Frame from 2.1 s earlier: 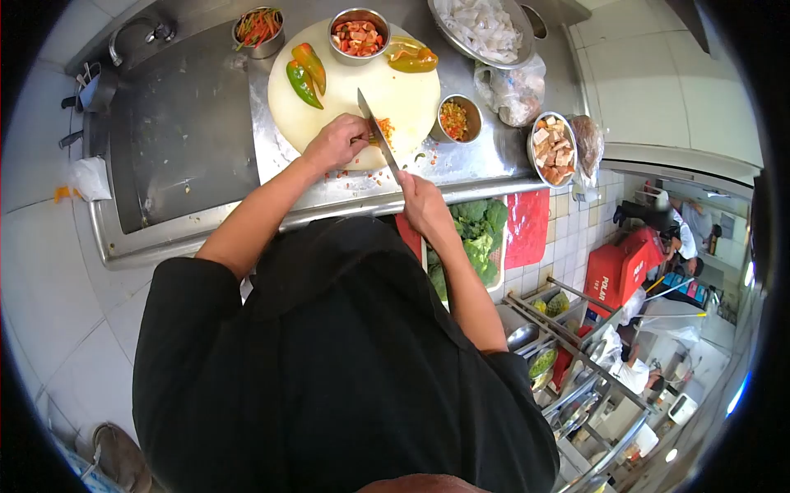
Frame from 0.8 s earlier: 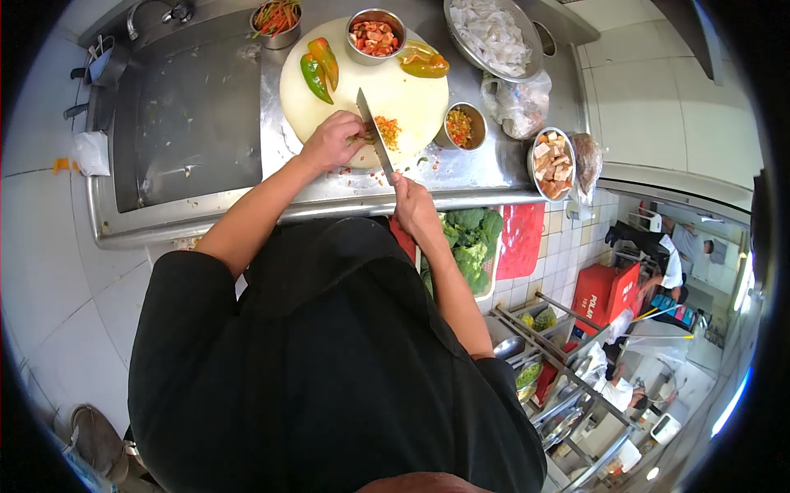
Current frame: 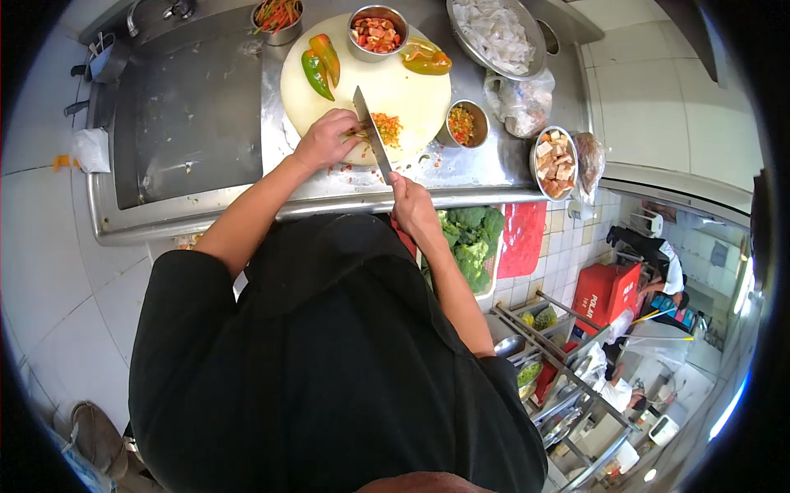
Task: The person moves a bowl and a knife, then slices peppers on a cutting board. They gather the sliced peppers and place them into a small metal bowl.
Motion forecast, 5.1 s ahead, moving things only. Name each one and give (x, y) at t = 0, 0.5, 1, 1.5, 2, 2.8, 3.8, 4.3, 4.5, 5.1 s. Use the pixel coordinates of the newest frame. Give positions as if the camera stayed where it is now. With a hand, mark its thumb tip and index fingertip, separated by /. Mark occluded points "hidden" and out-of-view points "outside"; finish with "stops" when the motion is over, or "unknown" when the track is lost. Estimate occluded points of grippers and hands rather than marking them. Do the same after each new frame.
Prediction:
cleaver with wooden handle: (379, 149) (377, 147) (371, 152) (367, 154) (364, 155) (398, 180) (410, 168) (504, 183) (502, 186) (427, 158)
bunch of finely cut pepper: (383, 129) (382, 129) (380, 130) (378, 129) (376, 130) (394, 126) (385, 120) (472, 126) (461, 123) (461, 123)
left hand: (358, 137)/(357, 130) (357, 142)/(357, 136) (352, 146)/(353, 141) (348, 144)/(347, 140) (343, 147)/(344, 142) (409, 148)/(406, 118) (403, 118)/(391, 101) (488, 119)/(480, 115) (457, 88)/(453, 83) (322, 74)/(301, 61)
right hand: (394, 173)/(390, 183) (395, 172)/(392, 181) (388, 178)/(386, 187) (387, 179)/(387, 185) (389, 183)/(388, 192) (416, 208)/(427, 179) (420, 179)/(411, 195) (506, 205)/(491, 217) (500, 213)/(489, 226) (430, 199)/(434, 197)

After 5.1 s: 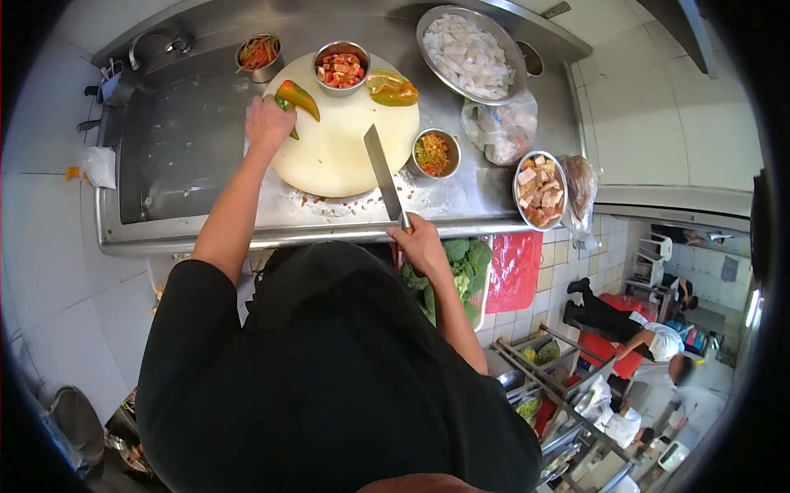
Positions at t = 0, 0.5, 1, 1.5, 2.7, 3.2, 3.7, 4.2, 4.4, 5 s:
cleaver with wooden handle: (388, 189) (392, 192) (379, 179) (364, 182) (357, 176) (347, 172) (346, 175) (344, 175) stops
green pepper piece: (285, 117) (317, 154) (340, 168) (340, 172) (337, 174) (336, 174) (334, 173) (332, 174) (333, 174) (337, 171)
left hand: (293, 110)/(276, 98) (307, 166)/(318, 144) (334, 181)/(341, 172) (335, 182)/(338, 173) (334, 180)/(333, 171) (333, 179)/(331, 171) stops
right hand: (390, 229)/(396, 228) (387, 234)/(389, 231) (386, 220)/(388, 216) (389, 199)/(394, 221) (379, 192)/(389, 210) (370, 193)/(374, 201) (367, 193)/(373, 207) (365, 191)/(370, 209) (364, 200)/(369, 212) (362, 201)/(366, 215)

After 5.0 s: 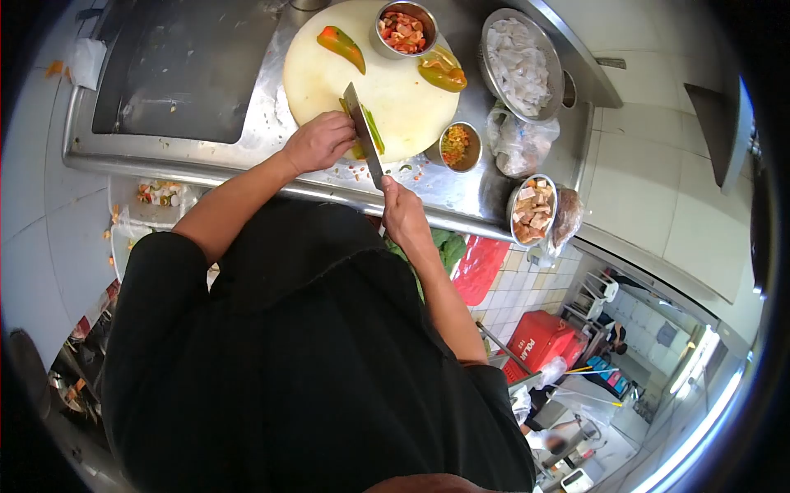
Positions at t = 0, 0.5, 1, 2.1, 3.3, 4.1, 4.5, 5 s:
cleaver with wooden handle: (368, 147) (368, 147) (365, 149) (396, 143) (379, 134) (371, 141) stops
green pepper piece: (363, 133) (366, 132) (368, 130) hidden (390, 114) stops
orange-green pepper piece: (342, 46) (342, 46) (342, 46) (358, 117) (358, 131) (356, 134) stops
left hand: (351, 144)/(352, 136) (349, 150)/(352, 143) (349, 150)/(352, 145) (351, 132)/(357, 112) (350, 142)/(360, 126) (349, 141)/(355, 126) stops
right hand: (386, 176)/(380, 188) (388, 177)/(382, 191) (385, 179)/(380, 196) (411, 167)/(396, 196) (396, 161)/(385, 175) (385, 170)/(379, 182) (379, 168)/(375, 181) (382, 167)/(374, 188)

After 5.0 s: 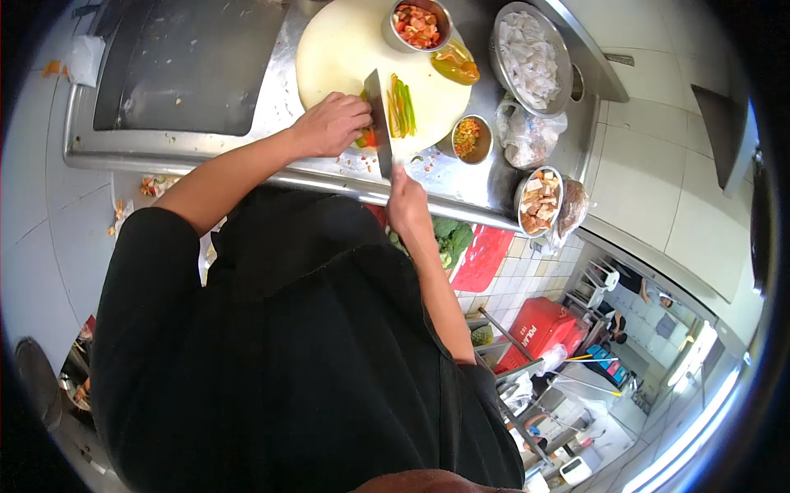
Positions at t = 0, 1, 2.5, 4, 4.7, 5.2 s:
cleaver with wooden handle: (381, 136) (376, 136) (376, 129) (412, 194) (429, 155) (418, 157)
orange-green pepper piece: (367, 127) (369, 126) (378, 118) (389, 125) (402, 123) (390, 125)
left hand: (355, 137)/(367, 123) (358, 136)/(362, 125) (358, 132)/(359, 127) (404, 120)/(425, 101) (392, 136)/(400, 96) (386, 135)/(395, 103)
right hand: (399, 162)/(389, 180) (392, 164)/(385, 179) (395, 156)/(389, 173) (424, 241)/(427, 230) (410, 191)/(415, 187) (411, 199)/(404, 193)

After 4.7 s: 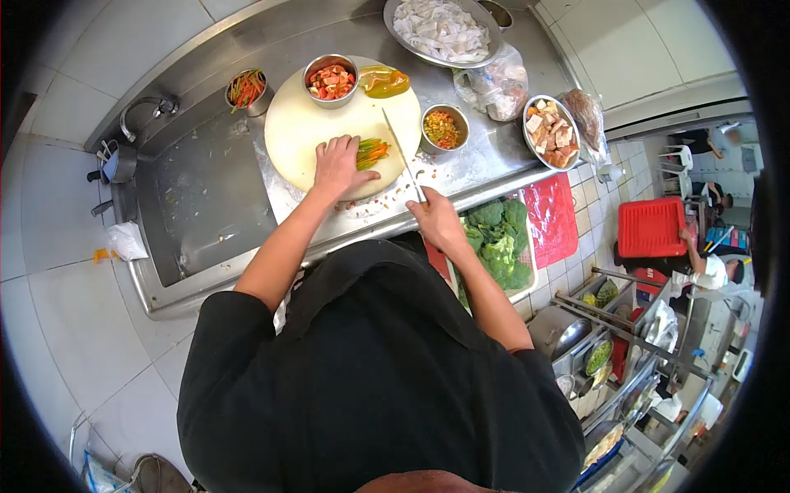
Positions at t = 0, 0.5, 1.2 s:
cleaver with wooden handle: (406, 165) (400, 172) (385, 165)
left hand: (375, 171)/(358, 138) (368, 173)/(356, 146) (367, 165)/(365, 156)

